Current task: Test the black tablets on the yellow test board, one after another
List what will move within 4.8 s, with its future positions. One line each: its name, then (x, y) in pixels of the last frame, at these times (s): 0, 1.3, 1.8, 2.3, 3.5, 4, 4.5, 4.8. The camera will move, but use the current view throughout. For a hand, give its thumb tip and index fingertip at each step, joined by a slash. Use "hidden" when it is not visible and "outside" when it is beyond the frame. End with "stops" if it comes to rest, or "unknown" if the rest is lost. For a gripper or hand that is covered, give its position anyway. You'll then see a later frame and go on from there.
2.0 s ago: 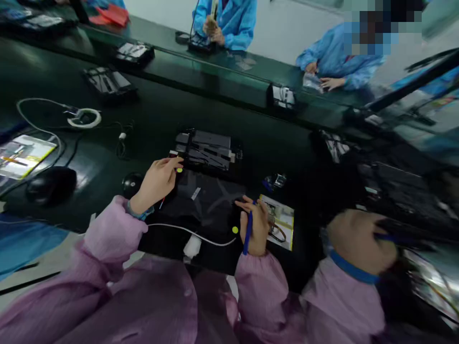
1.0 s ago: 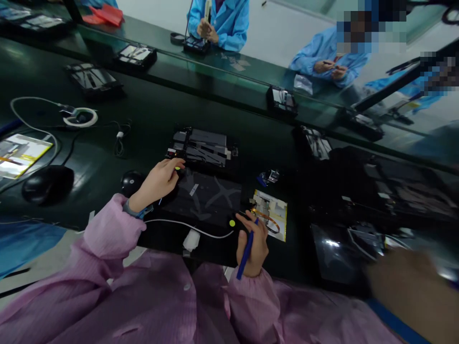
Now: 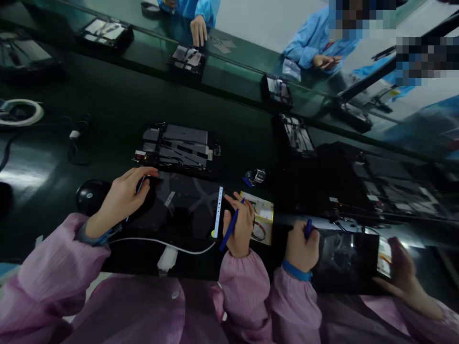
blue stylus pen: (230, 227) hidden (231, 234) (231, 231) hidden (227, 224) (233, 232) (231, 267)

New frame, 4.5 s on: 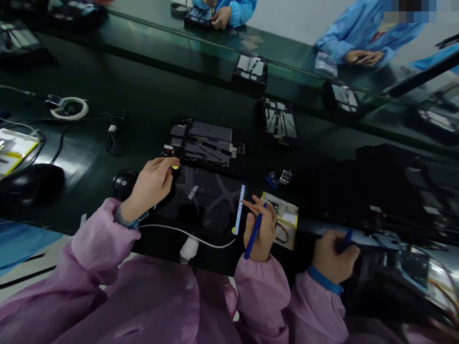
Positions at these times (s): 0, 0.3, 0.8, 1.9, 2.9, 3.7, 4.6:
blue stylus pen: (254, 234) (248, 269) (250, 260) (248, 280) (237, 270) (227, 235) (243, 277)
left hand: (169, 171)/(181, 162) (172, 177)/(181, 169) (179, 183)/(189, 176) (179, 183)/(188, 175) (178, 181)/(189, 174) (174, 216)/(189, 206) (178, 189)/(189, 176)
right hand: (321, 240)/(291, 224) (360, 252)/(322, 227) (354, 249)/(324, 227) (350, 248)/(325, 229) (284, 238)/(272, 221) (338, 243)/(330, 238) (238, 255)/(237, 236)

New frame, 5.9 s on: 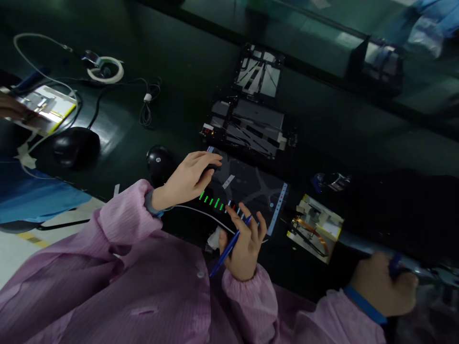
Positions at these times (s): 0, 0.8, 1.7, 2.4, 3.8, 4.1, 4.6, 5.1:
blue stylus pen: (227, 249) (221, 245) (217, 244) hidden hidden (316, 263) stops
white charging cable: (212, 220) (212, 220) (212, 220) (212, 220) (214, 225) (212, 229) (215, 232) (220, 231)
left hand: (209, 169)/(224, 160) (208, 169)/(222, 159) (207, 167)/(221, 157) (216, 230)/(230, 227) (210, 168)/(207, 146) (206, 169)/(203, 144) (210, 171)/(203, 145) (212, 169)/(206, 145)
right hand: (224, 228)/(229, 217) (216, 224)/(220, 210) (216, 226)/(218, 211) (311, 285)/(319, 266) (296, 221)/(292, 216) (295, 223)/(293, 221) (296, 224)/(294, 223) (299, 222)/(295, 219)

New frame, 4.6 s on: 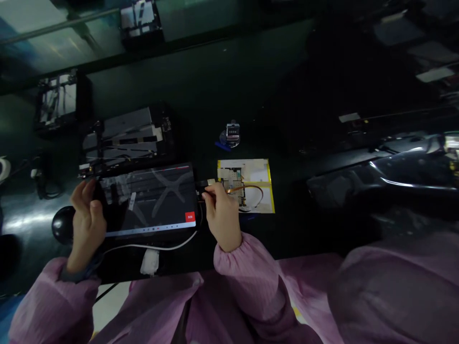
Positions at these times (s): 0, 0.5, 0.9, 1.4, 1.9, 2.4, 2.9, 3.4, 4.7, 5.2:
white charging cable: (151, 247) (154, 244) (151, 245) (151, 246) (151, 246) (144, 242) (132, 242) (124, 247) stops
left hand: (99, 201)/(84, 182) (98, 199)/(86, 180) (97, 199)/(86, 181) (98, 199)/(88, 182) (98, 200)/(88, 180) (90, 194)/(89, 178) (93, 220)/(89, 184) (91, 218)/(87, 183) (103, 207)/(97, 176) (110, 206)/(100, 176)
right hand: (207, 193)/(204, 194) (205, 190)/(204, 189) (205, 191)/(202, 190) (204, 190)/(204, 189) (201, 190)/(197, 190) (194, 187)/(195, 185) (193, 182)/(200, 181) (205, 200)/(212, 188) (176, 231)/(174, 218) (164, 236)/(162, 221)

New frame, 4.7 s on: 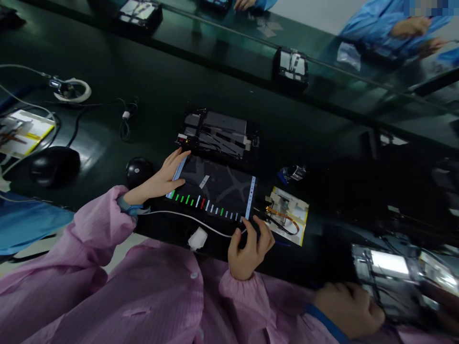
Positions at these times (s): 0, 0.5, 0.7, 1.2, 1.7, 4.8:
right hand: (240, 229)/(243, 219) (231, 228)/(232, 216) stops

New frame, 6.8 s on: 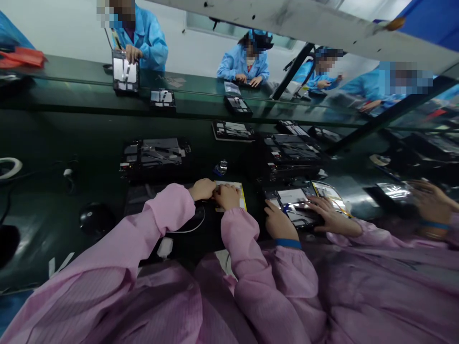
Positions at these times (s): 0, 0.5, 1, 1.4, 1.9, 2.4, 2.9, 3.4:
left hand: (211, 191)/(211, 192) (223, 190)/(223, 191) (229, 208)/(229, 205) (221, 204)/(223, 204) (218, 205)/(221, 204) (216, 207)/(221, 206) (215, 207)/(220, 203) (136, 212)/(138, 203)
right hand: (217, 191)/(219, 192) (245, 211)/(238, 200) (238, 211)/(230, 208) (231, 208)/(226, 207) (225, 207)/(221, 204) (224, 208)/(217, 206) (229, 205)/(223, 203) (218, 198)/(213, 191)

